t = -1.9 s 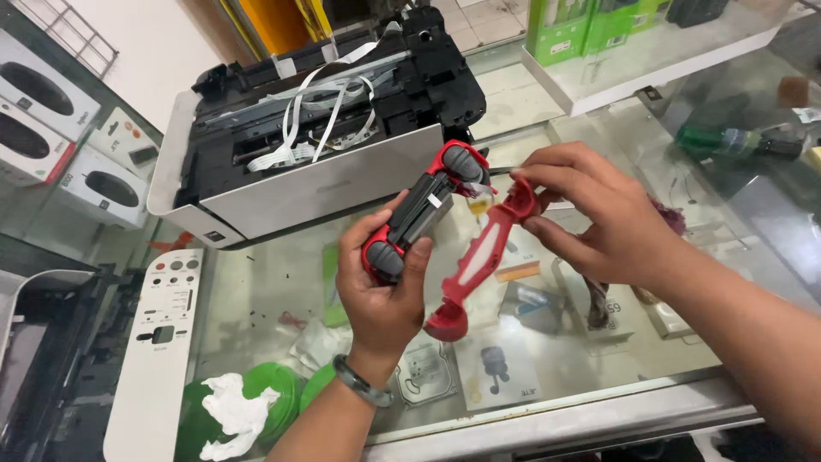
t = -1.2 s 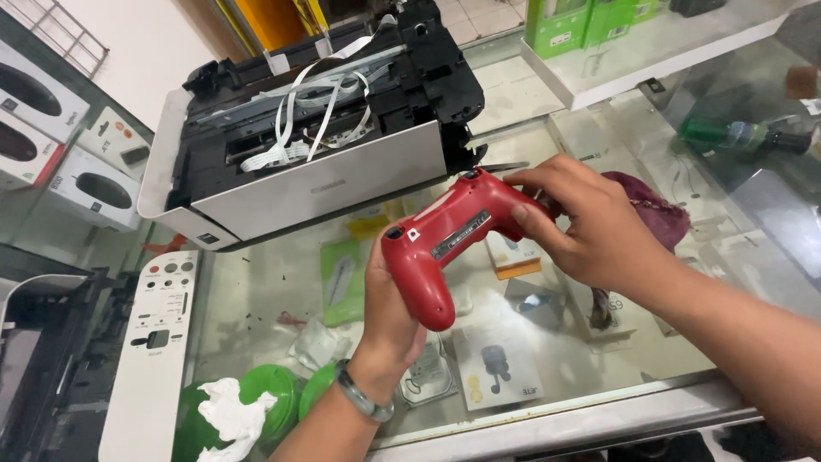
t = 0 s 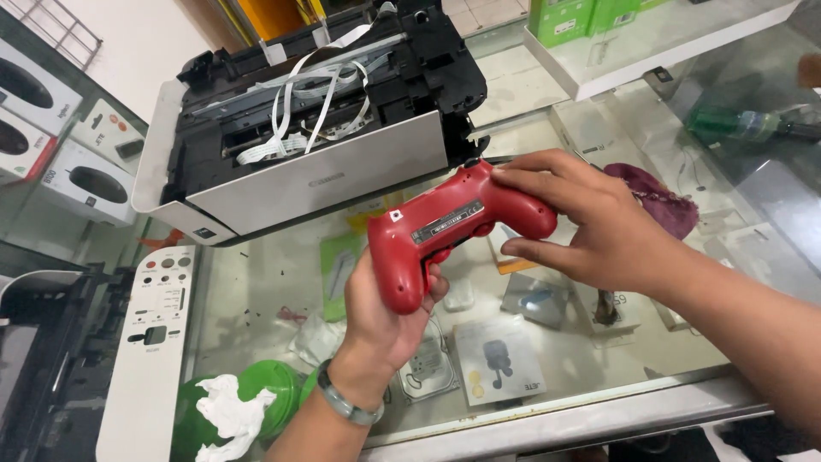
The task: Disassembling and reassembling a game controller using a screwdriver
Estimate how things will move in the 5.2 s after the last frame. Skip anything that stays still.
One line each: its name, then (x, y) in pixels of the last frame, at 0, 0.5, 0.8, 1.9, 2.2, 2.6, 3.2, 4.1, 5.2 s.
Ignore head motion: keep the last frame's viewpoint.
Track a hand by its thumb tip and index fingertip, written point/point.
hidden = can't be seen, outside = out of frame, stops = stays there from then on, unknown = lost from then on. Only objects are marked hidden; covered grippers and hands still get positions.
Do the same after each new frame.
red game controller: (452, 234) (456, 229) (457, 229) (469, 224) (472, 223) (481, 222) (479, 224) (485, 277) (464, 264)
red controller back shell: (449, 219) (453, 215) (455, 215) (474, 224) (477, 224) (486, 226) (488, 232) (504, 272) (489, 261)
left hand: (391, 234)/(423, 228) (396, 235)/(428, 229) (383, 224)/(422, 224) (445, 242)/(430, 206) (445, 244)/(430, 208) (459, 251)/(434, 214) (466, 269)/(436, 223) (450, 253)/(504, 245) (468, 282)/(464, 223)
right hand: (508, 251)/(495, 174) (513, 239)/(514, 167) (517, 237)/(510, 171) (516, 200)/(505, 170) (512, 211)/(502, 165) (518, 202)/(515, 170) (537, 213)/(521, 175) (514, 221)/(515, 170) (500, 284)/(492, 245)

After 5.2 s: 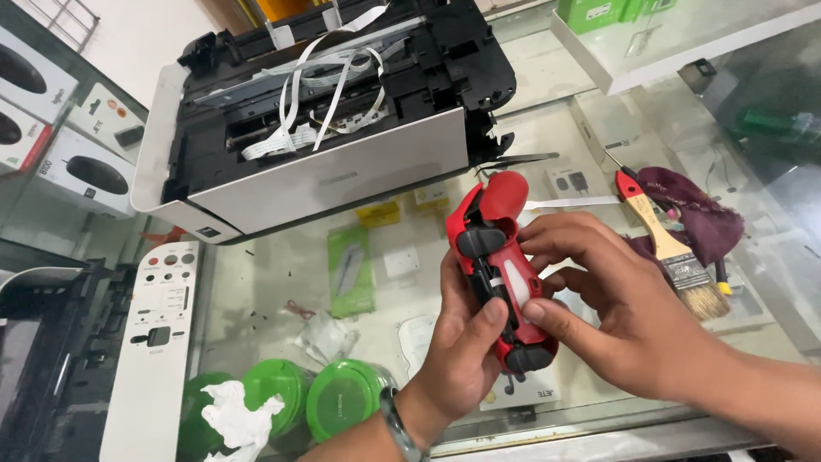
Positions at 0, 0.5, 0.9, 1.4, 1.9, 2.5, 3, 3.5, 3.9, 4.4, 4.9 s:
red game controller: (490, 280) (493, 283) (497, 284) (488, 255) (511, 322) (500, 363) (490, 277) (493, 250) (486, 256) (498, 296) (485, 291)
red controller back shell: (518, 277) (518, 283) (515, 278) (499, 244) (514, 304) (502, 343) (486, 251) (484, 238) (483, 226) (495, 272) (489, 268)
left hand: (495, 302)/(488, 231) (462, 284)/(491, 222) (454, 273)/(507, 238) (422, 246)/(434, 202) (414, 324)/(460, 265) (370, 371)/(447, 305) (355, 252)/(444, 244) (386, 250)/(423, 199) (382, 293)/(427, 215) (424, 379)/(442, 266) (401, 344)/(389, 206)
right hand: (531, 305)/(522, 259) (521, 331)/(518, 256) (520, 321)/(519, 252) (528, 322)/(503, 233) (578, 351)/(508, 301) (565, 432)/(505, 339) (549, 309)/(514, 237) (568, 226)/(505, 215) (584, 283)/(514, 183) (586, 332)/(534, 227) (585, 315)/(543, 270)

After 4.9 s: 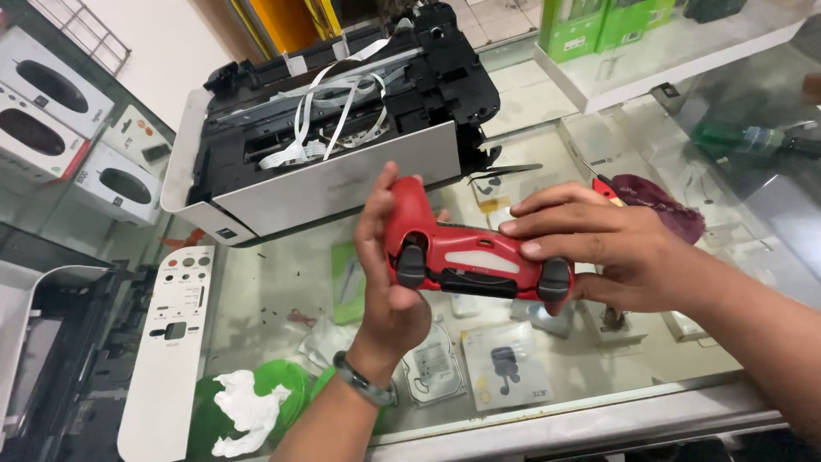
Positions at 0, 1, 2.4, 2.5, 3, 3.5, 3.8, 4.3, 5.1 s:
red game controller: (475, 267) (473, 272) (473, 275) (472, 276) (481, 265) (482, 314) (481, 322) (478, 268) (502, 240)
red controller back shell: (477, 248) (475, 259) (474, 264) (474, 265) (483, 251) (486, 297) (482, 303) hidden hidden
left hand: (403, 304)/(393, 198) (455, 292)/(409, 194) (386, 280)/(407, 199) (388, 280)/(402, 196) (392, 295)/(398, 196) (408, 361)/(425, 275) (396, 364)/(419, 284) (401, 256)/(433, 252) (396, 223)/(449, 220)
right hand: (561, 290)/(524, 252) (529, 326)/(507, 267) (533, 325)/(506, 277) (534, 324)/(505, 274) (543, 325)/(520, 258) (559, 306)/(507, 283) (555, 316)/(496, 288) (568, 279)/(492, 264) (562, 171)/(541, 238)

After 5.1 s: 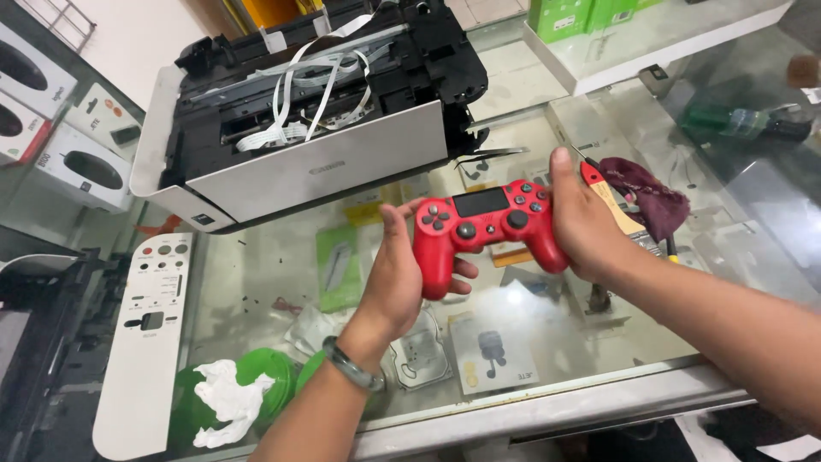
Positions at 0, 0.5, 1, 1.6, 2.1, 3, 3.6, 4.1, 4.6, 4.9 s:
red game controller: (488, 223) (480, 212) (480, 203) (478, 232) (477, 232) (491, 257) (493, 247) (505, 291) (513, 300) (512, 289)
red controller back shell: hidden hidden hidden hidden (474, 220) (483, 225) (491, 229) (501, 272) (512, 281) (509, 272)
left hand: (378, 207)/(433, 203) (414, 204)/(421, 198) (427, 220)/(406, 171) (470, 252)/(437, 182) (483, 266)/(452, 227) (503, 283)/(484, 236) (482, 307)/(445, 222) (491, 338)/(468, 259) (472, 399)/(477, 271) (467, 360)/(474, 265)
right hand: (549, 151)/(527, 222) (535, 161)/(512, 227) (554, 152)/(519, 219) (556, 181)/(516, 206) (560, 150)/(484, 199) (493, 299)/(485, 230) (578, 241)/(557, 199) (602, 286)/(548, 250) (607, 268)/(551, 257) (643, 253)/(547, 250)

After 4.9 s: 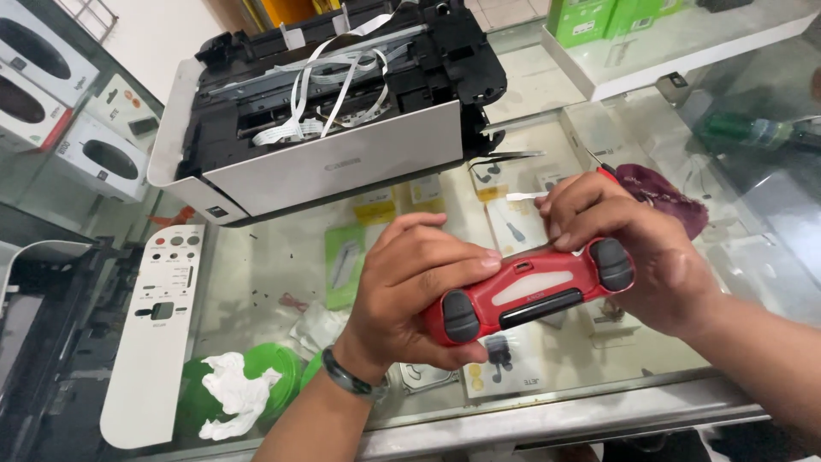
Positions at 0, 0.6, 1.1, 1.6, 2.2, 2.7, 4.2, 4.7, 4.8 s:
red game controller: (531, 291) (522, 291) (525, 310) (524, 304) (515, 288) (516, 285) (500, 284) (442, 217) (405, 198)
red controller back shell: (529, 273) (518, 274) (521, 294) (519, 289) (509, 273) (511, 271) hidden hidden hidden
left hand: (484, 360)/(493, 266) (474, 343)/(475, 267) (521, 351)/(499, 277) (516, 340)/(501, 271) (505, 325)/(486, 261) (510, 329)/(488, 261) (462, 272)/(473, 276) (432, 223)/(442, 217) (389, 201)/(405, 193)
right hand: (670, 258)/(566, 254) (611, 288)/(557, 256) (548, 351)/(544, 266) (547, 339)/(544, 266) (560, 329)/(533, 254) (609, 268)/(541, 262) (539, 192)/(505, 228) (676, 77)/(631, 97) (721, 53)/(681, 80)

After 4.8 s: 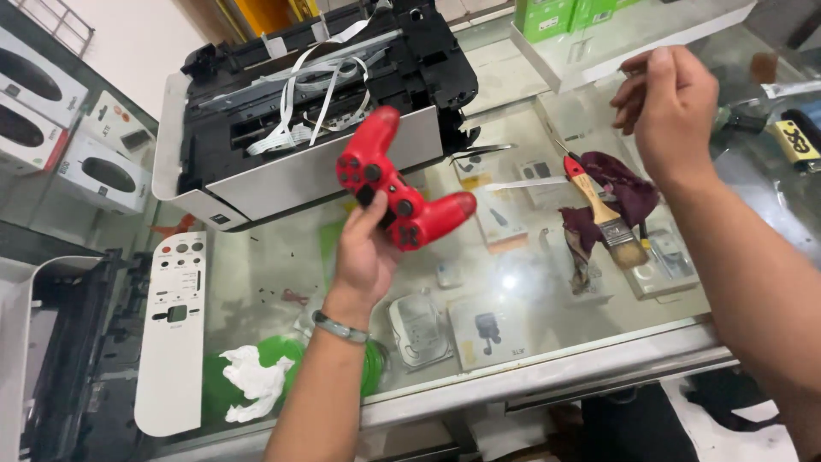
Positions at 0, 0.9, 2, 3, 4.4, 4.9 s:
red game controller: (395, 190) (341, 199) (368, 182) (363, 183) (425, 196) (470, 219)
red controller back shell: hidden (357, 200) hidden hidden hidden (476, 215)
left hand: (381, 194)/(395, 186) (322, 207)/(363, 190) (343, 191)/(369, 180) (339, 189)/(365, 180) (423, 209)/(414, 186) (464, 222)/(467, 224)
right hand: (659, 49)/(629, 72) (610, 110)/(614, 114) (571, 140)/(582, 128) (580, 133)/(588, 122) (488, 208)/(474, 189) (494, 174)/(496, 166)

